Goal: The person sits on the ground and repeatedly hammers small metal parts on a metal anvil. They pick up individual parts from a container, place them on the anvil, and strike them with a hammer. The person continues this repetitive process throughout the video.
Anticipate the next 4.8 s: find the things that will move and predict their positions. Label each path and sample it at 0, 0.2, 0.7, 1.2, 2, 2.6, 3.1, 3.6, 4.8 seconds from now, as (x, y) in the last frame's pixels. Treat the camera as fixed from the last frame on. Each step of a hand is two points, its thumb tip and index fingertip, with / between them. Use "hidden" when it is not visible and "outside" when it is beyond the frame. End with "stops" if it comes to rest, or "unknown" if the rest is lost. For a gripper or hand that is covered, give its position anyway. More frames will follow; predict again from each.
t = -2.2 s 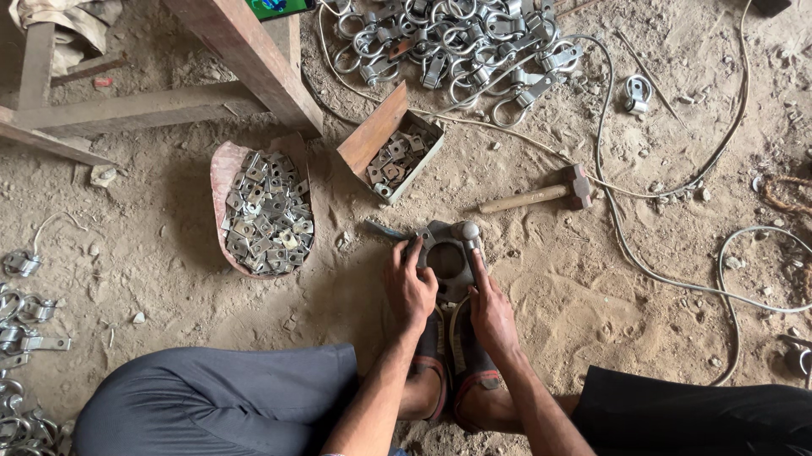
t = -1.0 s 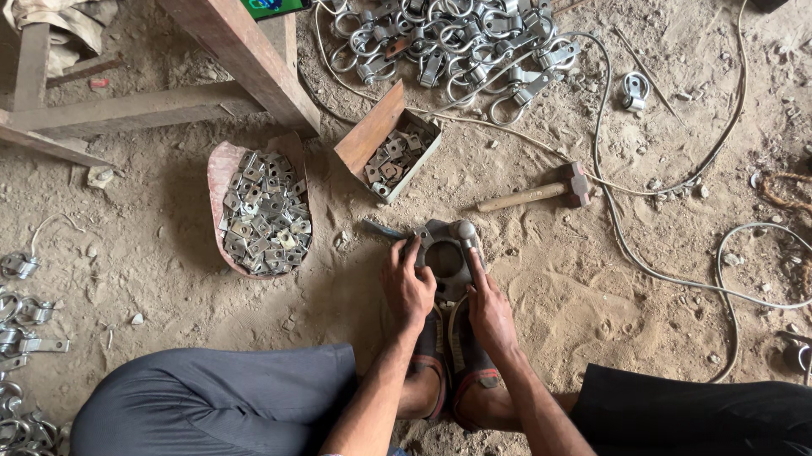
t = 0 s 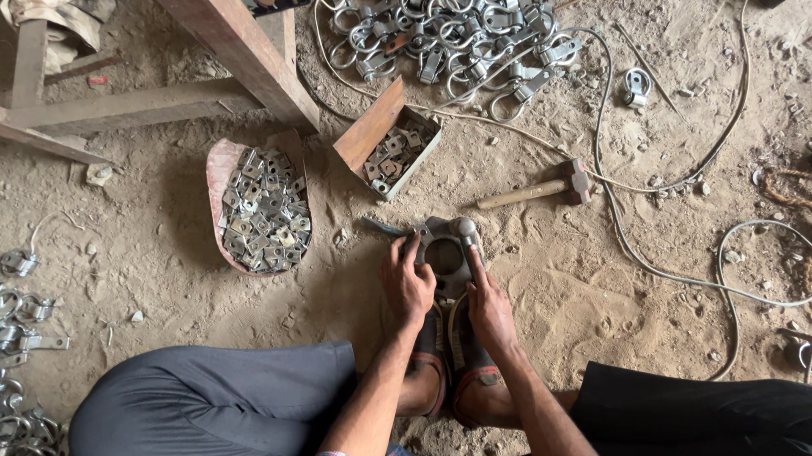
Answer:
ball-peen hammer: (471, 246) (475, 243) (469, 229) (443, 228) (463, 245) (464, 241) (466, 240) (466, 239) (462, 233)
left hand: (420, 264)/(416, 233) (426, 260)/(419, 230) (423, 257)/(408, 223) (416, 255)/(380, 218) (432, 240)/(419, 205) (430, 240)/(424, 215) (432, 239)/(414, 234) (430, 243)/(411, 221) (426, 236)/(407, 221)
right hand: (468, 285)/(476, 247) (472, 283)/(479, 243) (470, 268)/(473, 237) (450, 268)/(450, 236) (469, 282)/(470, 250) (468, 280)/(471, 248) (469, 281)/(473, 248) (468, 277)/(470, 242) (466, 273)/(467, 239)

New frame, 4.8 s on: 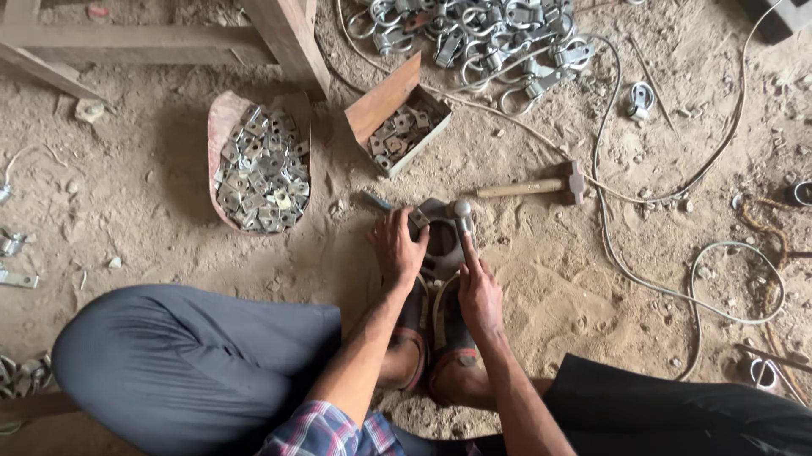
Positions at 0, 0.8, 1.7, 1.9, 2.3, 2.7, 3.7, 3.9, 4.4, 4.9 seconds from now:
ball-peen hammer: (464, 228) (461, 220) (445, 221) (458, 225) stops
left hand: (427, 228)/(410, 210) (403, 232)/(404, 211) (412, 234)/(413, 209) (420, 229)/(419, 216) (429, 225)/(421, 217) stops
right hand: (463, 268)/(469, 234) (460, 258)/(465, 227) (447, 261)/(452, 227) (457, 264)/(462, 231) stops

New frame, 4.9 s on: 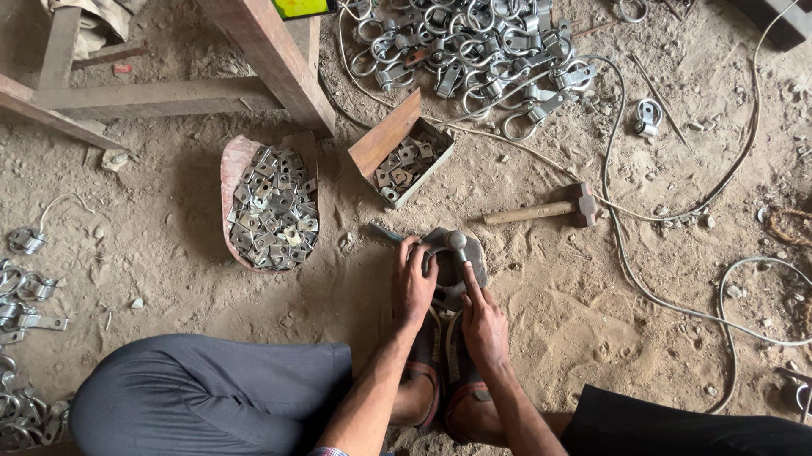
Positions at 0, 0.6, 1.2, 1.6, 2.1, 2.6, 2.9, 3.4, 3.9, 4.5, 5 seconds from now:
ball-peen hammer: (462, 257) (463, 258) (462, 256) (458, 251) (439, 250) (465, 250) (465, 251) (468, 249) (469, 252) (462, 245) (442, 250)
left hand: (435, 258)/(427, 246) (437, 258)/(415, 232) (425, 252)/(409, 231) (411, 256)/(410, 237) (410, 256)/(406, 231) (436, 255)/(420, 226) (434, 252)/(424, 227) (437, 251)/(422, 244) (438, 257)/(416, 238) (409, 262)/(392, 231) (412, 258)/(399, 224)
right hand: (464, 296)/(468, 264) (464, 297)/(469, 264) (466, 300)/(468, 265) (460, 291)/(464, 259) (449, 291)/(446, 256) (465, 289)/(471, 256) (466, 290)/(472, 258) (467, 289)/(472, 257) (468, 291)/(473, 258) (463, 283)/(467, 252) (453, 286)/(450, 252)

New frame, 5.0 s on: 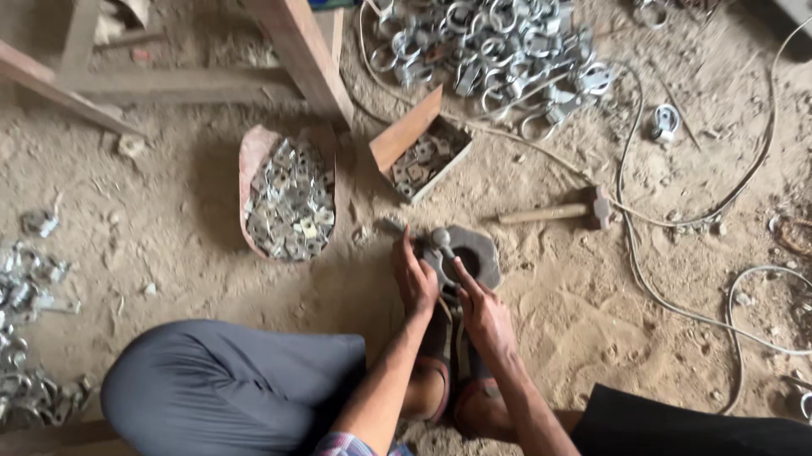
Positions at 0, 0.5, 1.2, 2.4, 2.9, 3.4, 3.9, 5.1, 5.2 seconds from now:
ball-peen hammer: (449, 253) (474, 252) (474, 255) (451, 254) (470, 255) (471, 253) (469, 252) (448, 257) (451, 258)
left hand: (418, 261)/(406, 227) (441, 257)/(427, 244) (443, 255)/(430, 246) (415, 264)/(402, 231) (443, 257)/(415, 231) (439, 257)/(424, 228) (440, 255)/(425, 236) (419, 263)/(404, 232) (423, 264)/(406, 232)
right hand: (459, 290)/(457, 256) (473, 292)/(479, 259) (474, 291)/(481, 260) (454, 290)/(456, 259) (470, 293)/(476, 265) (473, 289)/(477, 260) (472, 289)/(476, 260) (458, 295)/(456, 264) (463, 290)/(461, 260)

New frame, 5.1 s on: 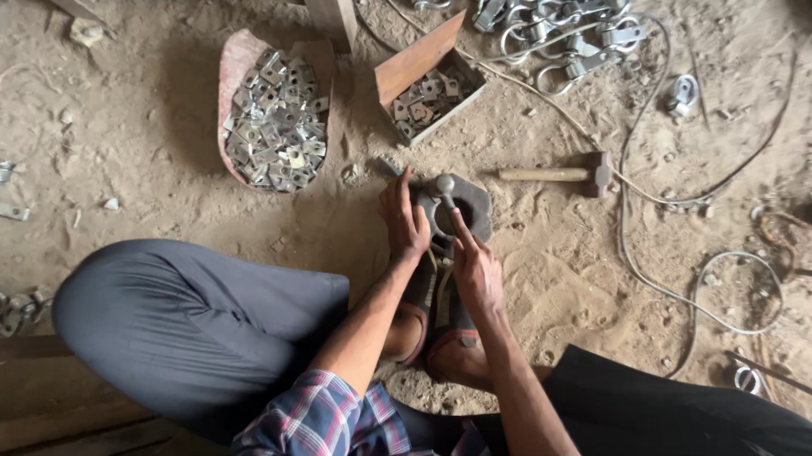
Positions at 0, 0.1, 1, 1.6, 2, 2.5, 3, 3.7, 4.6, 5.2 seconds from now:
ball-peen hammer: (450, 203) (453, 205) (477, 203) (481, 197) (480, 193) (480, 197) (479, 197) (479, 201) (478, 184) (464, 193)
small metal plate with hole: hidden hidden hidden hidden (334, 90) (443, 184) (442, 185) (442, 186) (440, 184) (427, 189)
left hand: (416, 206)/(406, 170) (420, 207)/(407, 171) (353, 84)/(322, 57) (326, 118)/(319, 77) (337, 91)/(337, 90) (445, 198)/(436, 188) (444, 199)/(435, 175) (445, 200)/(431, 177) (414, 188)/(408, 159) (411, 191)/(405, 162)
right hand: (455, 244)/(458, 211) (461, 239)/(464, 208) (472, 240)/(480, 209) (477, 237)/(486, 206) (475, 233)/(482, 203) (476, 235)/(483, 205) (475, 237)/(483, 207) (473, 240)/(482, 209) (472, 225)/(485, 196) (462, 233)/(470, 203)

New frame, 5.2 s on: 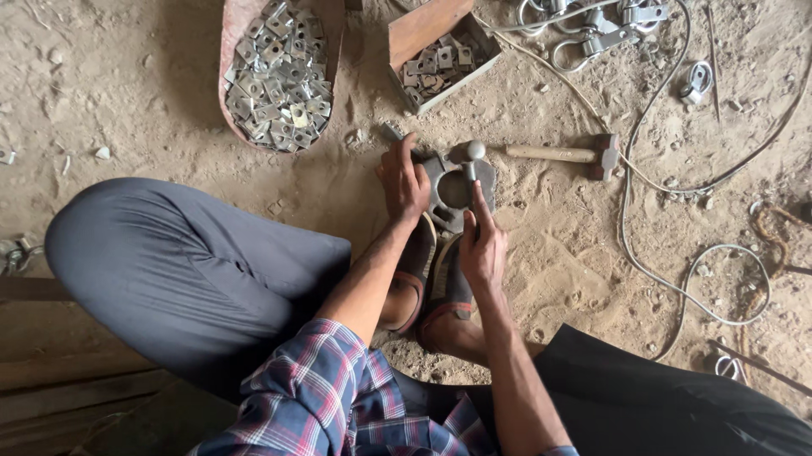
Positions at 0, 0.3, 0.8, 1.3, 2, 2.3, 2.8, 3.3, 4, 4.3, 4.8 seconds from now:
ball-peen hammer: (473, 171) (472, 169) (465, 169) (454, 178) stops
left hand: (417, 165)/(414, 134) (416, 166)/(414, 132) (413, 163)/(413, 131) (416, 168)/(417, 135) (417, 173)/(430, 152) stops
right hand: (468, 211)/(479, 181) (466, 211)/(480, 179) (459, 212)/(471, 179) (450, 219)/(458, 183) (452, 223)/(461, 190) stops

